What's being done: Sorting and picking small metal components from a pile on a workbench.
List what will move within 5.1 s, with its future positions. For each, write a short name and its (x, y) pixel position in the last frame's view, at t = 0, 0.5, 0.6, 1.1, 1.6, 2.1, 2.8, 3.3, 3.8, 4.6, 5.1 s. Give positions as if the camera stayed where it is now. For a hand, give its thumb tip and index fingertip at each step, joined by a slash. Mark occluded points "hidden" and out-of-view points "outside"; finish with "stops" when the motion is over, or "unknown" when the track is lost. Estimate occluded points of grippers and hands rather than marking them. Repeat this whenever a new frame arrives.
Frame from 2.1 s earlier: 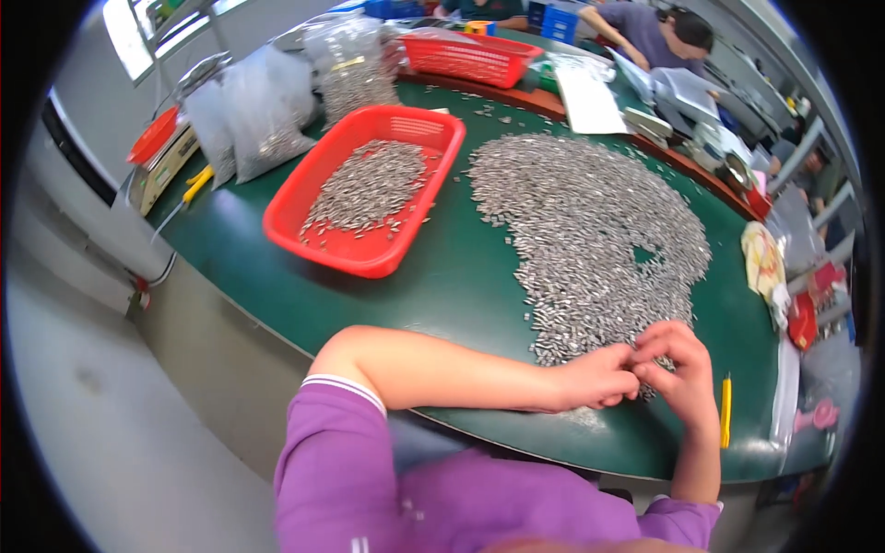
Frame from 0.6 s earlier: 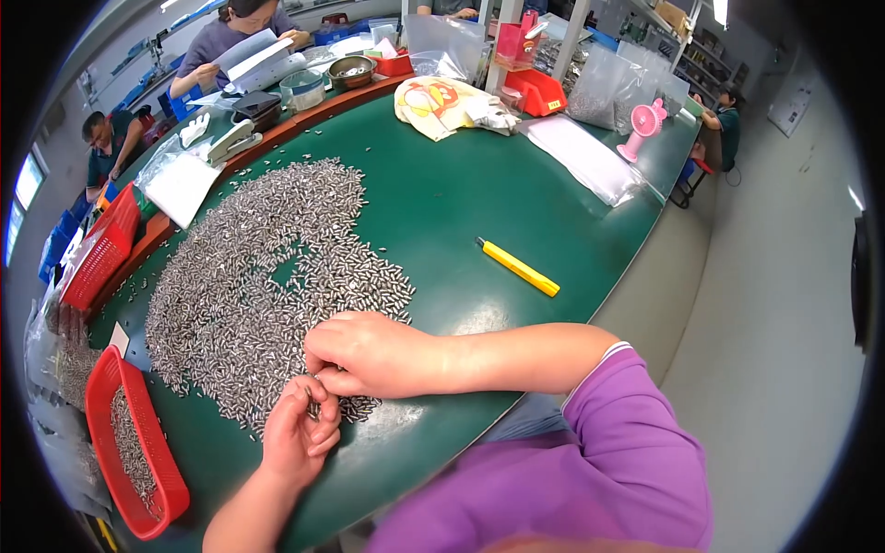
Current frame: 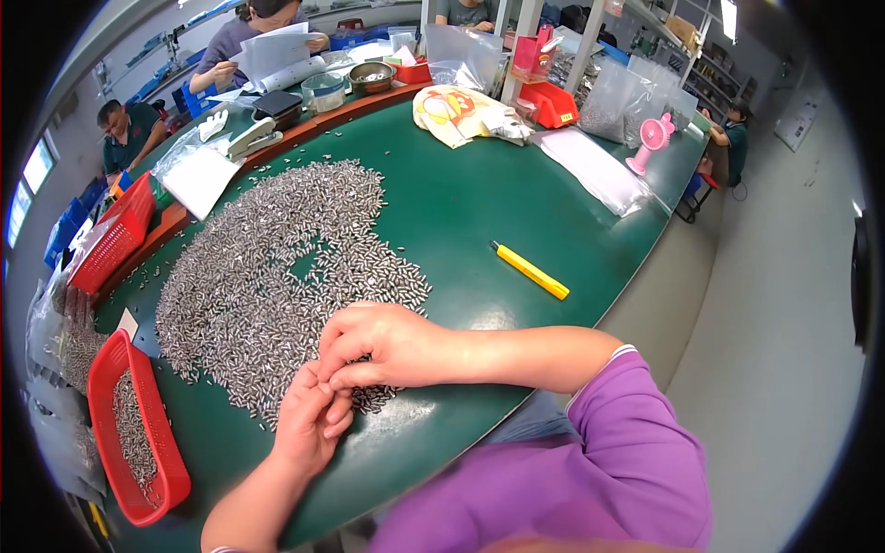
left hand: (327, 381)/(330, 369) (325, 370)/(336, 374) (328, 370)/(341, 377) (336, 384)/(332, 377) (324, 378)/(324, 365) (316, 363)/(332, 366) (320, 364)/(337, 365) (333, 370)/(339, 365) (337, 374)/(338, 371) (310, 368)/(332, 369) (333, 380)/(339, 368)
right hand: (337, 383)/(328, 377) (370, 348)/(349, 326) (361, 345)/(350, 330) (346, 335)/(346, 325) (337, 384)/(325, 377) (363, 330)/(360, 323) (337, 364)/(332, 366) (340, 344)/(326, 340) (369, 326)/(353, 309) (395, 283)/(388, 267) (358, 322)/(350, 315)

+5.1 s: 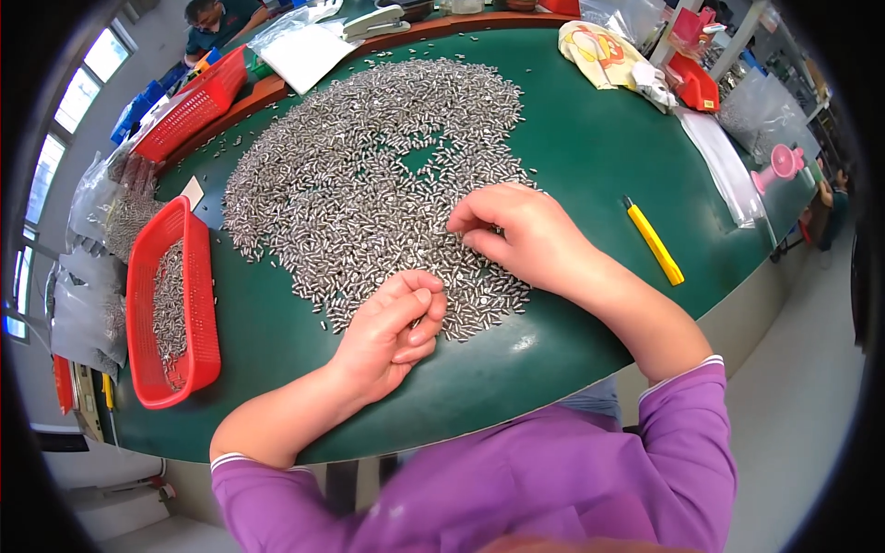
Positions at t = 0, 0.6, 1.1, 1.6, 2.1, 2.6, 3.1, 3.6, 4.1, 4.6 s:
handful of small metal pins: (415, 315) (422, 308) (421, 303) (420, 308) (417, 307) (418, 309) (413, 304) (398, 293) (369, 333) (373, 350)
left hand: (425, 294)/(435, 281) (420, 279)/(442, 285) (425, 286)/(435, 283) (413, 275)/(437, 279) (418, 278)/(437, 279) (416, 275)/(437, 274) (407, 272)/(434, 282) (387, 261)/(411, 265) (371, 309)/(376, 289) (353, 321)/(377, 317)
right hand: (470, 236)/(463, 225) (465, 254)/(464, 242) (442, 272)/(429, 257) (448, 264)/(440, 250) (452, 264)/(432, 241) (443, 277)/(433, 266) (456, 263)/(446, 251) (450, 268)/(445, 257) (387, 312)/(338, 282) (426, 266)/(416, 255)

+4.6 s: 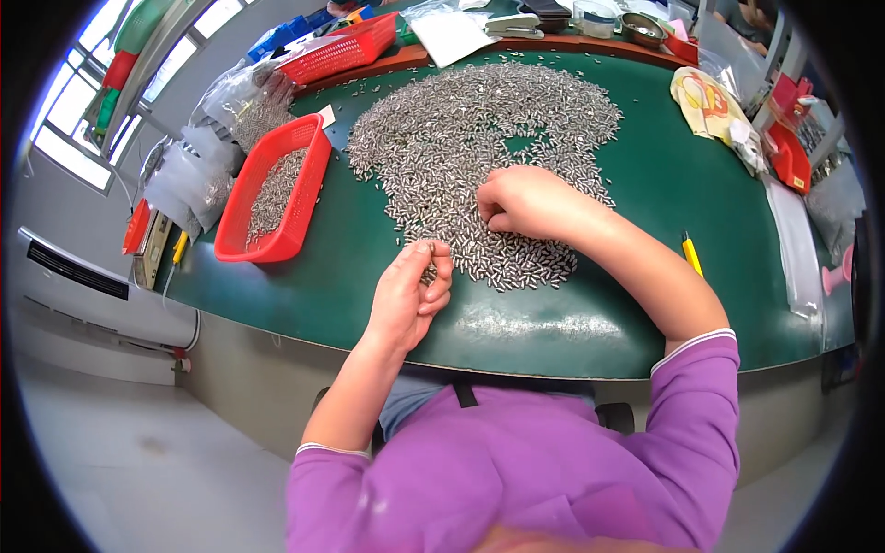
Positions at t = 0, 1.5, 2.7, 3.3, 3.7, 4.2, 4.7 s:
left hand: (423, 244)/(443, 248) (428, 247)/(447, 256) (432, 251)/(453, 247) (426, 247)/(445, 253) (440, 255)/(453, 246) (428, 248)/(448, 252) (443, 256)/(451, 243)
right hand: (498, 229)/(493, 218) (496, 223)/(494, 214) (472, 223)/(473, 212) (490, 231)/(487, 220) (466, 233)/(460, 224) (484, 228)/(480, 216) (452, 252)/(448, 245)

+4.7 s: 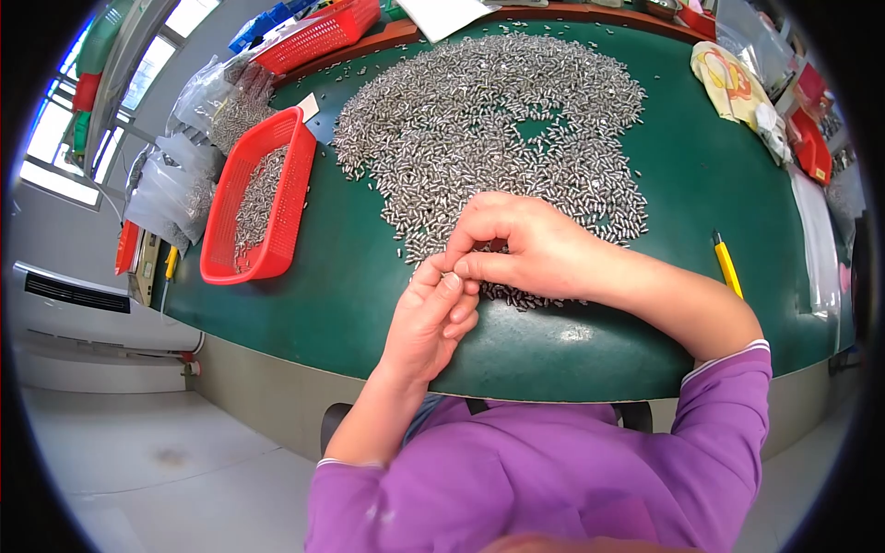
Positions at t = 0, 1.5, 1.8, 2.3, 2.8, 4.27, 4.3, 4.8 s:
right hand: (463, 270)/(457, 260) (520, 223)/(515, 215) (503, 217)/(504, 209) (470, 253)/(463, 242) (464, 269)/(441, 247) (501, 232)/(493, 217) (501, 232)/(494, 217) (469, 271)/(454, 256)

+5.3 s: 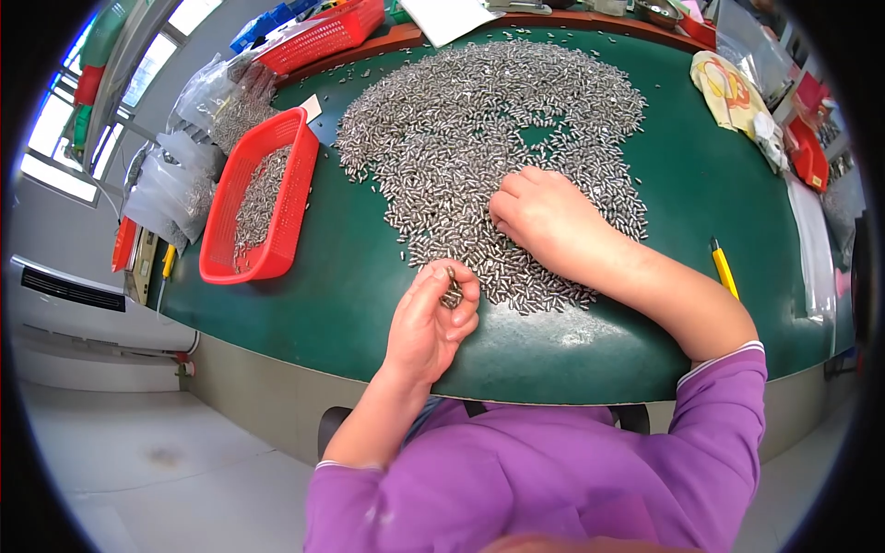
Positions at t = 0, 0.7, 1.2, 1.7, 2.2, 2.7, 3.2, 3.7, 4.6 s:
left hand: (439, 268)/(458, 271) (457, 274)/(466, 262) (448, 270)/(463, 269) (452, 271)/(462, 259) (453, 271)/(460, 261) (445, 274)/(459, 265) (455, 272)/(463, 262) stops
right hand: (507, 227)/(504, 213) (466, 270)/(465, 262) (501, 239)/(492, 224) (478, 280)/(469, 260) (478, 270)/(473, 254) (504, 222)/(503, 214) (480, 239)/(462, 213) (476, 251)/(439, 219) (483, 243)/(432, 205)

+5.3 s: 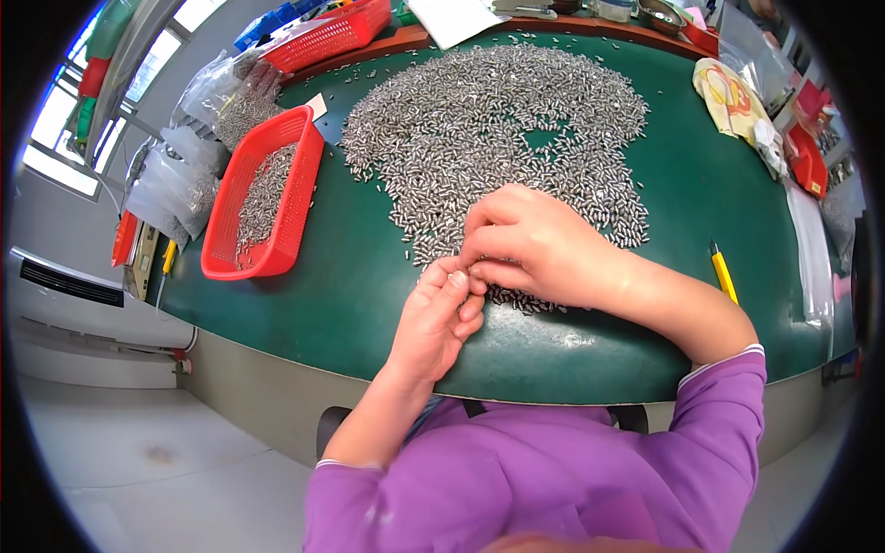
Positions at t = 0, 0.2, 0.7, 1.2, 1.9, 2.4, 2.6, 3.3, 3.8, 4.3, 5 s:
left hand: (456, 269)/(466, 261) (456, 271)/(466, 263) (449, 267)/(469, 262) (453, 268)/(469, 268) (439, 261)/(459, 260) (449, 266)/(463, 264) (444, 264)/(462, 271) (451, 269)/(465, 261) (435, 263)/(459, 273) (452, 268)/(468, 268) (437, 265)/(459, 269)
right hand: (480, 270)/(472, 255) (485, 258)/(467, 239) (504, 224)/(503, 213) (486, 249)/(474, 230) (501, 219)/(504, 209) (478, 266)/(450, 243) (505, 250)/(493, 230) (477, 272)/(457, 255) (499, 232)/(498, 222) (493, 243)/(480, 223) (534, 225)/(525, 208)

